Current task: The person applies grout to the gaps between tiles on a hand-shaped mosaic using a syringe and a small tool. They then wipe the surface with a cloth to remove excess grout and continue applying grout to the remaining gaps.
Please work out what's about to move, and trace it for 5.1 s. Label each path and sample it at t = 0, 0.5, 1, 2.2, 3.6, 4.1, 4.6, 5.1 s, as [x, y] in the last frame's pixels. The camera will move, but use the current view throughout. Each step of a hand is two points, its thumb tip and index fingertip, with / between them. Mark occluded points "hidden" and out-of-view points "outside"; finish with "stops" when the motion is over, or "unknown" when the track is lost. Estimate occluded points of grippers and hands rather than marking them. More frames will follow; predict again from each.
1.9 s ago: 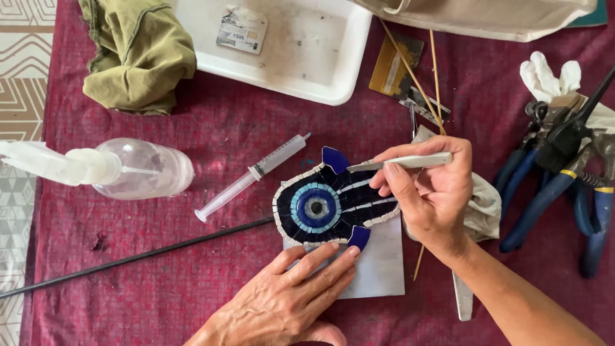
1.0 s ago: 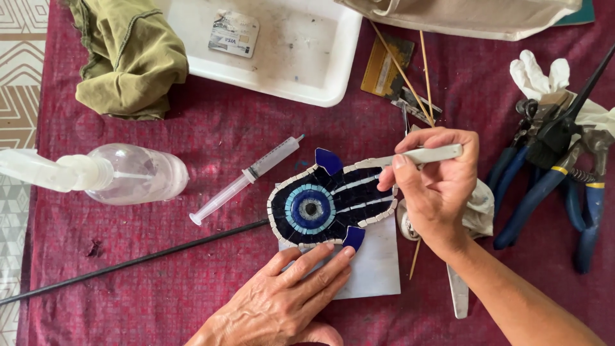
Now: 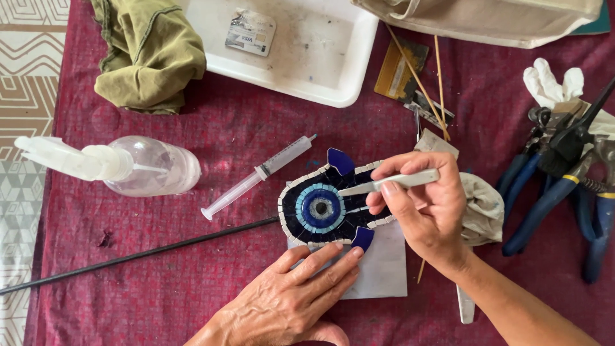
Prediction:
small white-handled knife: [389, 184] [396, 184] [398, 187] [382, 196] [383, 196] [383, 197] [387, 200] [383, 196]
right hand: [387, 186]/[407, 174] [394, 181]/[415, 173] [399, 186]/[423, 175] [382, 196]/[400, 185] [383, 195]/[400, 184] [382, 197]/[401, 186] [386, 198]/[406, 191] [383, 194]/[404, 184]

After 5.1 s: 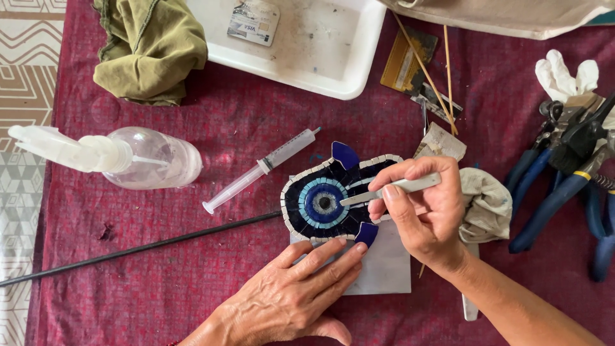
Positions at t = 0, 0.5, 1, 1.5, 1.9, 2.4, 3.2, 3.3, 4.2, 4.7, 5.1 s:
small white-handled knife: [390, 190] [392, 189] [391, 197] [385, 203] [393, 193] [390, 194] [390, 191] [390, 194] [390, 195] [389, 200] [393, 193]
right hand: [390, 189]/[412, 179] [390, 188]/[415, 179] [387, 196]/[412, 187] [383, 204]/[404, 196] [393, 192]/[417, 187] stops

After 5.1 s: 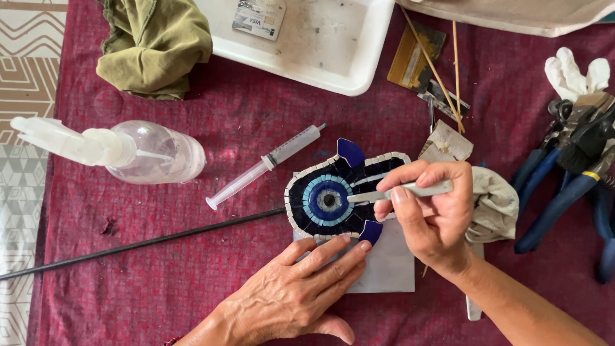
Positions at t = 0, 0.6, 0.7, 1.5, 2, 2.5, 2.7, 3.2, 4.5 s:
small white-handled knife: [400, 192] [392, 200] [399, 194] [393, 196] [389, 195] [417, 189] stops
left hand: [358, 338]/[362, 262] [359, 337]/[362, 262] [359, 338]/[361, 263] [358, 339]/[362, 263] [357, 338]/[360, 262] [349, 280]/[333, 203] [365, 259]/[342, 185] [350, 290]/[340, 221] [364, 275]/[348, 201]
right hand: [397, 193]/[421, 186] [391, 199]/[412, 193] [397, 192]/[422, 187] [393, 195]/[417, 191] [389, 197]/[416, 195] [421, 187]/[448, 182] [424, 186]/[452, 182] [417, 194]/[445, 188] [418, 189]/[445, 182]

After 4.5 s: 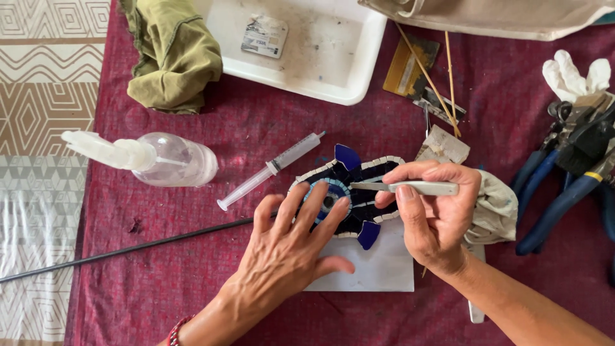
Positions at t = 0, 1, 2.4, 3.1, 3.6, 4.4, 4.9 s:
small white-handled knife: [404, 187] [398, 189] [409, 182] [413, 182] [390, 116] [376, 140] [373, 142]
left hand: [357, 271]/[343, 202] [349, 290]/[322, 225] [370, 255]/[337, 186] [373, 261]/[346, 186] [368, 295]/[341, 223] [363, 290]/[339, 225] [362, 290]/[336, 228]
right hand: [405, 189]/[429, 182] [401, 188]/[421, 181] [412, 183]/[435, 173] [417, 182]/[440, 172] [387, 112]/[408, 74] [371, 135]/[384, 119] [369, 137]/[382, 125]

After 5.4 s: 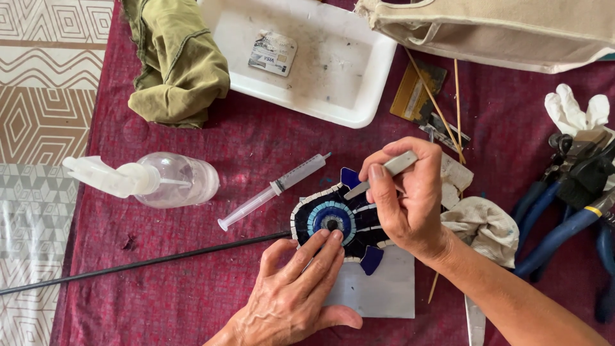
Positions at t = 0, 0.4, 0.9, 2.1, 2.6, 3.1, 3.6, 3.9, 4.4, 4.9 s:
small white-handled knife: [381, 176] [384, 172] [385, 173] [382, 169] [381, 168] [378, 172] [372, 169] [372, 169] [370, 170] [368, 171]
right hand: [377, 168]/[388, 157] [382, 163]/[395, 153] [382, 163]/[394, 152] [378, 163]/[391, 149] [378, 162]/[392, 148] [373, 166]/[386, 153] [367, 166]/[381, 147] [366, 166]/[381, 149] [365, 166]/[378, 147] [362, 167]/[375, 147]

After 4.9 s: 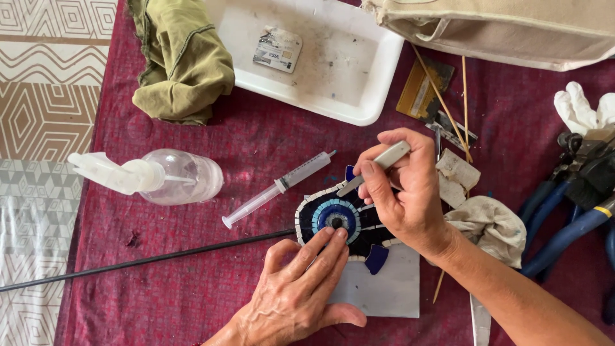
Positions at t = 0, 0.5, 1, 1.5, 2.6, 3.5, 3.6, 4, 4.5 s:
right hand: [368, 165]/[382, 144] [370, 164]/[386, 144] [370, 162]/[387, 144] [371, 159]/[389, 140] [366, 164]/[379, 139] [376, 161]/[388, 140] [376, 158]/[390, 139] stops

